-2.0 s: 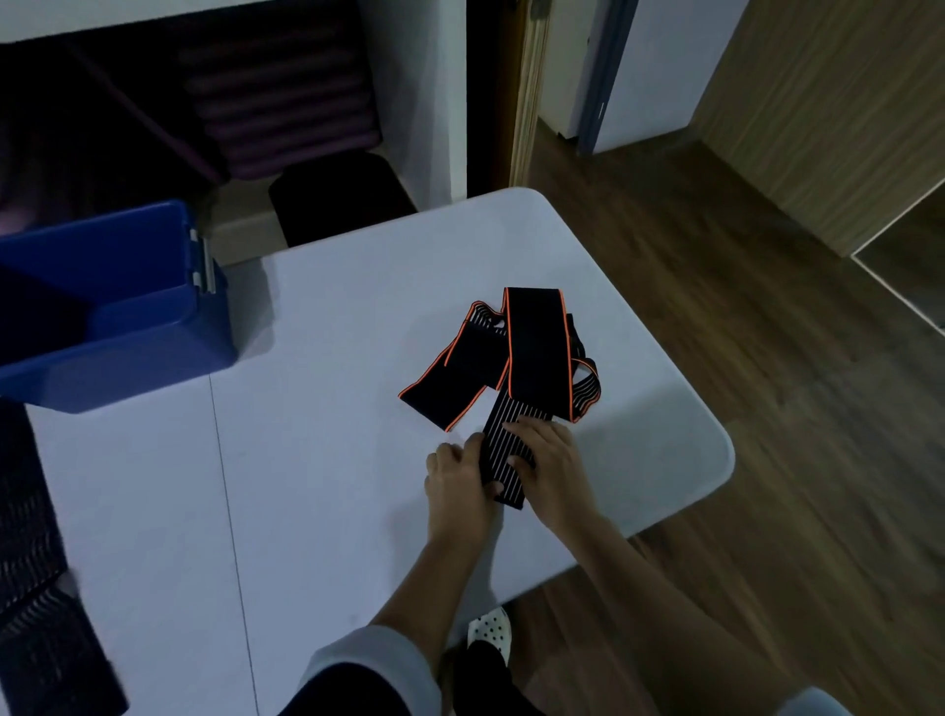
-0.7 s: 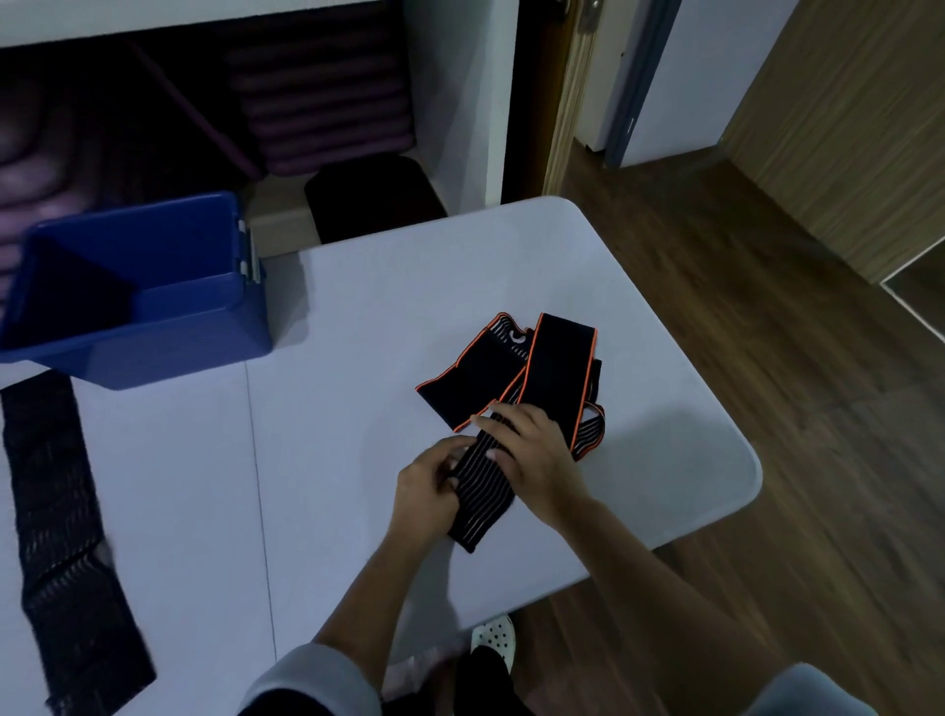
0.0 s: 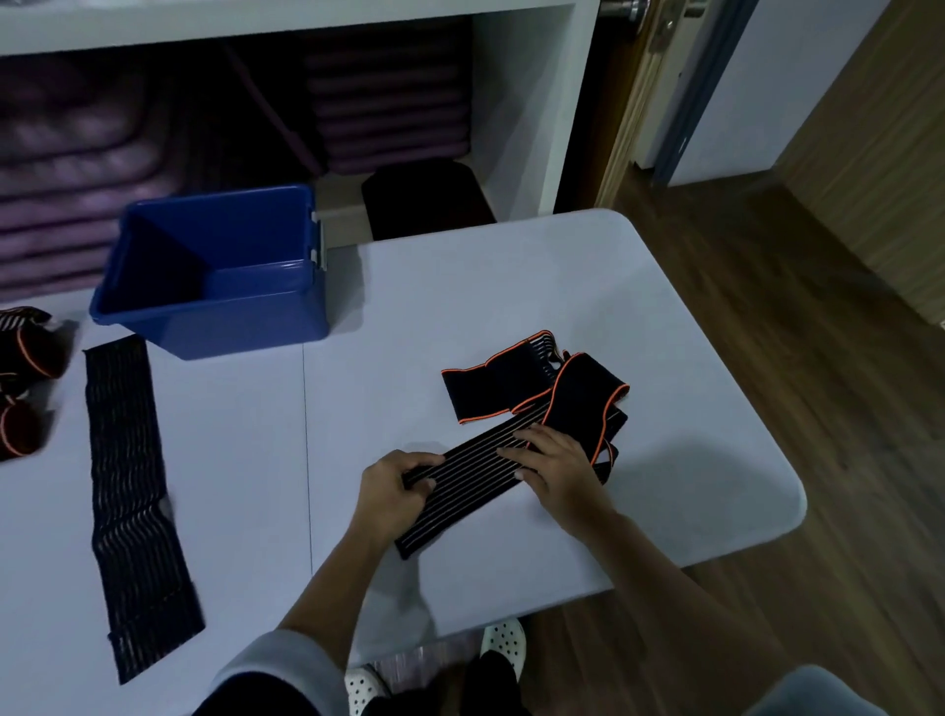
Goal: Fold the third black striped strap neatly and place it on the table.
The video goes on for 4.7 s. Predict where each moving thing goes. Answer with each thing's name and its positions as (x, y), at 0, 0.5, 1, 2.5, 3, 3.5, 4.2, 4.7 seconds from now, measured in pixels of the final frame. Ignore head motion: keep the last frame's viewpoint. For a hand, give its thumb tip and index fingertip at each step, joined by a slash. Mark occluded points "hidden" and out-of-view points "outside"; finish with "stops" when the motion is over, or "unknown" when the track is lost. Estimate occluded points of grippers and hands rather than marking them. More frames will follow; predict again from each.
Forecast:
black strap with white stripes: (505, 455) (476, 462) (432, 449) (343, 347) (159, 351) (37, 497) (130, 442) (124, 454)
left hand: (426, 481)/(442, 460) (461, 488)/(464, 475) (401, 463)/(391, 438) (315, 358)/(289, 307) (132, 386)/(48, 278) outside (75, 409)/(75, 372) (100, 536)/(95, 499)
right hand: (520, 468)/(505, 453) (531, 468)/(510, 446) (479, 438)/(471, 409) (349, 323)/(311, 298) (199, 381)/(118, 248) (47, 447)/outside (132, 407)/(127, 344) (163, 494)/(183, 446)

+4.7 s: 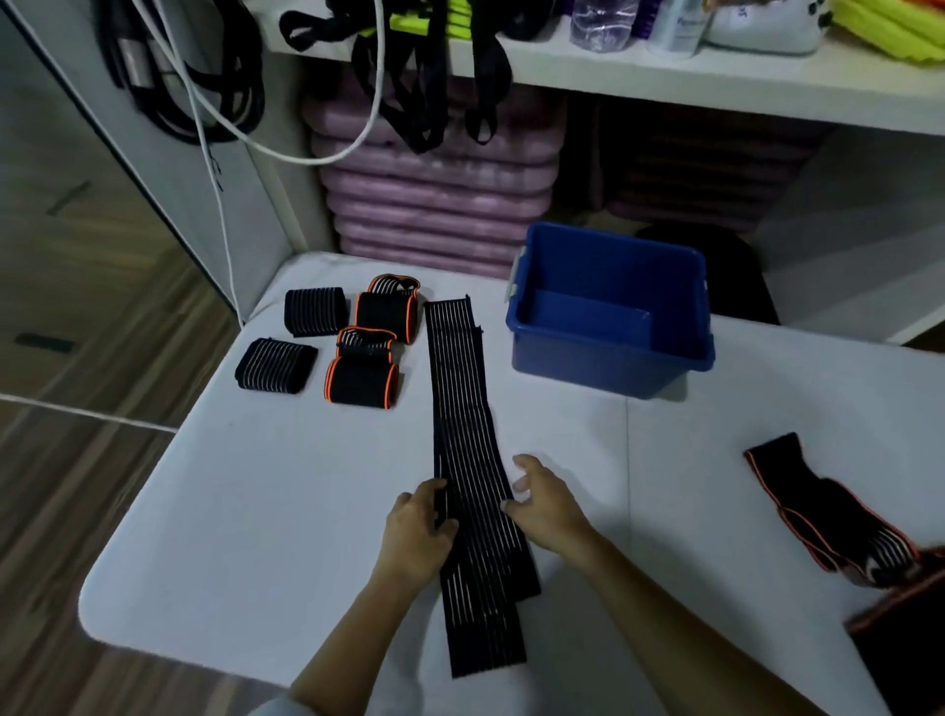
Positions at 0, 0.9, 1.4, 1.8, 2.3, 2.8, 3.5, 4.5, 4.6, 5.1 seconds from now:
black strap with white stripes: (475, 447) (476, 502) (477, 509) (476, 512) (477, 497) (473, 485) (466, 457) (456, 439) (455, 438) (464, 421)
black strap with white stripes: (447, 465) (465, 485) (467, 490) (468, 493) (469, 478) (469, 475) (465, 453) (455, 439) (454, 439) (463, 423)
left hand: (451, 518)/(445, 478) (454, 640)/(444, 589) (474, 652)/(457, 590) (475, 706)/(472, 618) (465, 580)/(456, 558) (470, 634)/(458, 570) (462, 529)/(452, 504) (458, 537)/(444, 474) (451, 534)/(443, 471) (442, 444)/(426, 430)
right hand: (501, 500)/(512, 456) (501, 629)/(501, 565) (496, 657)/(488, 581) (507, 673)/(484, 602) (494, 572)/(495, 564) (492, 612)/(488, 567) (489, 528)/(486, 508) (482, 525)/(482, 466) (487, 516)/(480, 463) (486, 436)/(494, 428)

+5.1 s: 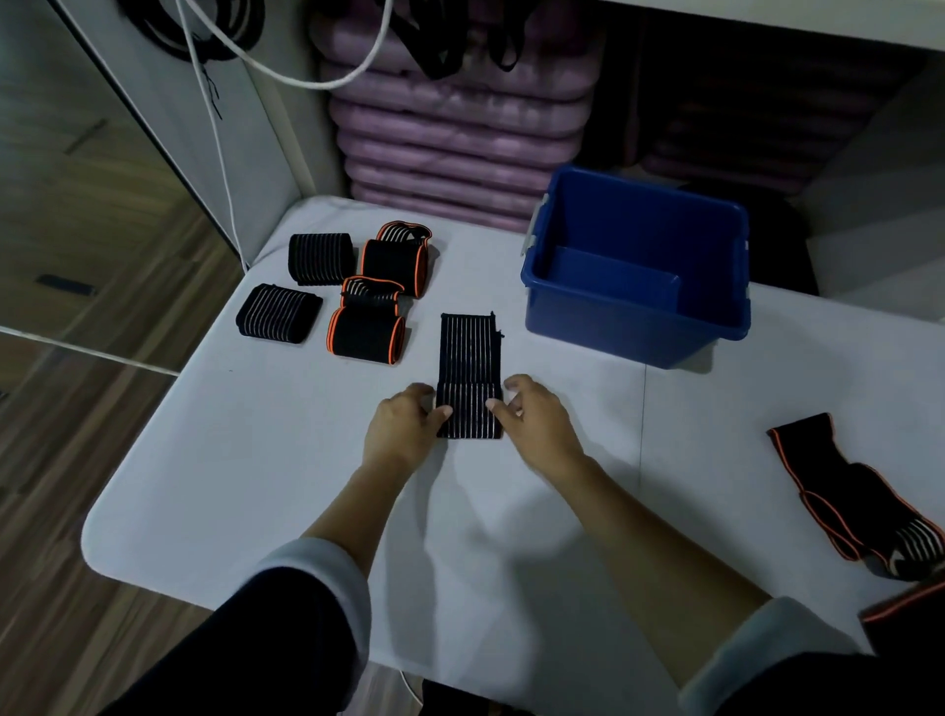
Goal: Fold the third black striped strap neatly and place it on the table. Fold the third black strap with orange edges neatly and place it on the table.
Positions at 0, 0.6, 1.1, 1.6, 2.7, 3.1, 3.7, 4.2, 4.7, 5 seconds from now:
black strap with white stripes: (470, 381) (471, 377) (472, 369) (474, 379) (220, 372) (219, 369) (222, 383) hidden hidden hidden
black strap with white stripes: (470, 384) (471, 380) (472, 372) (474, 382) (220, 375) (219, 372) (221, 386) hidden hidden hidden
black strap with orange edges: (852, 499) (852, 499) (852, 499) (852, 499) (852, 499) (852, 499) (852, 499) (852, 499) (863, 511) (864, 515)
left hand: (446, 403)/(430, 388) (453, 423)/(453, 381) (453, 381)/(453, 356) (454, 379)/(444, 363) (218, 364)/(221, 349) (219, 362)/(214, 343) (475, 409)/(491, 398) (870, 544)/(867, 526) (882, 474)/(908, 457) (880, 488)/(901, 485)
right hand: (493, 398)/(502, 390) (495, 423)/(491, 388) (487, 373)/(515, 345) (482, 399)/(514, 352) (252, 386)/(292, 347) (256, 379)/(287, 358) (539, 438)/(553, 421) (938, 580)/(934, 566) (889, 500)/(890, 496) (896, 500)/(905, 501)

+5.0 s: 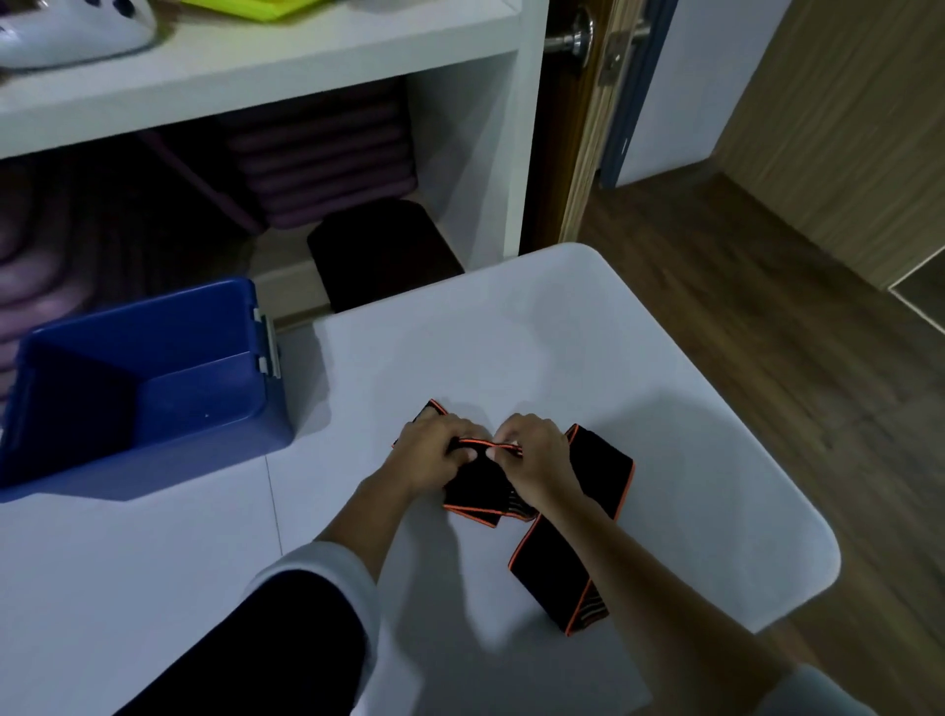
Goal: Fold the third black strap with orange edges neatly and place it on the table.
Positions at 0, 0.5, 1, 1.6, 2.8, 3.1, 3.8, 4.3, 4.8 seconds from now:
black strap with orange edges: (478, 475) (449, 450) (423, 431) (329, 539) (373, 463) (368, 487) (368, 523) stops
black strap with orange edges: (569, 531) (569, 531) (569, 531) (569, 531) (569, 531) (569, 531) (574, 509) (568, 520) (550, 504)
left hand: (472, 448)/(489, 432) (429, 446)/(432, 446) (396, 439)/(391, 398) (260, 435)/(245, 344) (369, 452)/(375, 400) (359, 548)/(360, 478) (452, 532)/(461, 492) (563, 441)/(559, 415) (524, 392)/(499, 375)
right hand: (489, 448)/(497, 444) (447, 423)/(459, 386) (425, 454)/(437, 400) (333, 420)/(338, 300) (385, 445)/(387, 394) (370, 548)/(380, 493) (552, 525)/(574, 480) (612, 456)/(630, 430) (567, 470)/(612, 387)

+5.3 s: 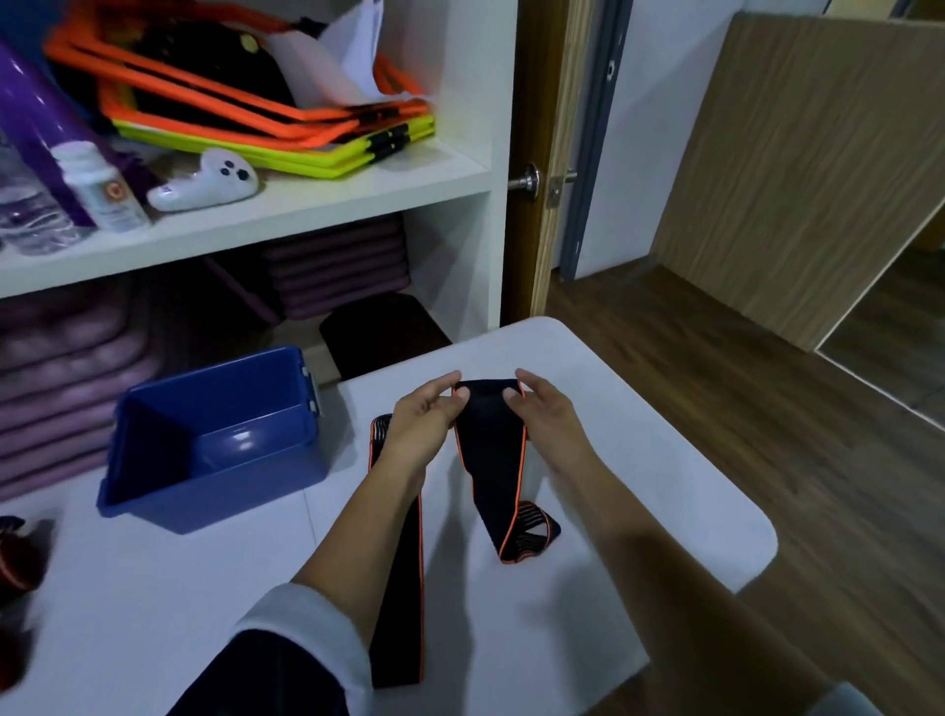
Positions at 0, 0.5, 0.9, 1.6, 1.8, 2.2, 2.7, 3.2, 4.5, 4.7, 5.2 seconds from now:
black strap with orange edges: (495, 466) (428, 418) (378, 312) (380, 492) (385, 515) (376, 570) (382, 558) (388, 558) (385, 547) (383, 548) (376, 554)
left hand: (464, 391)/(465, 374) (392, 339)/(392, 316) (339, 228)/(337, 202) (348, 477)/(357, 463) (354, 566)/(359, 553) (340, 663)/(348, 650) (353, 521)/(361, 505) (383, 438)/(389, 425) (362, 596)/(359, 565) (363, 615)/(357, 588) (370, 676)/(375, 637)
right hand: (504, 392)/(514, 372) (428, 333)/(422, 313) (379, 224)/(371, 207) (397, 481)/(394, 464) (408, 575)/(401, 558) (375, 664)/(363, 657) (412, 530)/(427, 505) (422, 441)/(417, 433) (413, 595)/(431, 564) (402, 615)/(426, 589) (398, 636)/(415, 610)

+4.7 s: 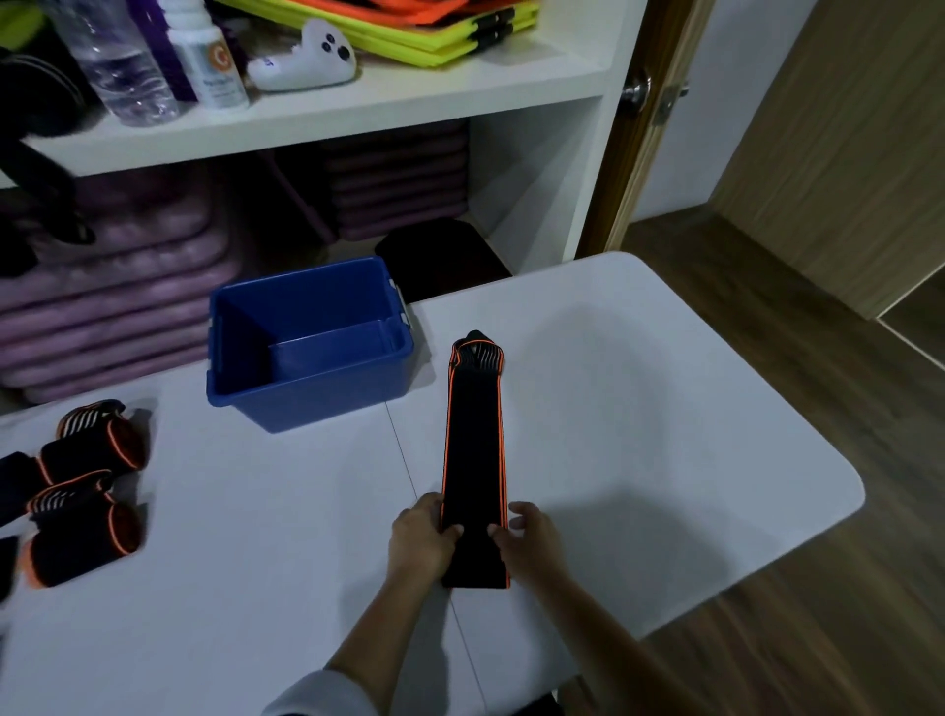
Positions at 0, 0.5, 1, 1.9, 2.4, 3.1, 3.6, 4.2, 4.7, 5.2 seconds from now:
black strap with orange edges: (475, 465) (476, 469) (474, 472) (473, 463) (475, 455) (472, 443) (471, 440) (466, 432) (468, 413) (469, 406)
black strap with orange edges: (474, 462) (475, 466) (474, 469) (473, 460) (475, 452) (472, 440) (471, 437) (467, 429) (468, 410) (472, 402)
left hand: (458, 520)/(449, 496) (474, 572)/(476, 540) (451, 586)/(465, 569) (459, 533)/(458, 516) (461, 574)/(460, 522) (463, 492)/(461, 481) (450, 533)/(461, 487) (457, 516)/(459, 474) (464, 448)/(461, 436) (475, 455)/(464, 427)
right hand: (493, 524)/(511, 504) (494, 541)/(506, 521) (483, 586)/(483, 563) (488, 537)/(497, 513) (485, 562)/(492, 518) (487, 492)/(484, 485) (472, 515)/(487, 453) (482, 512)/(482, 455) (489, 448)/(496, 434) (487, 427)/(492, 417)

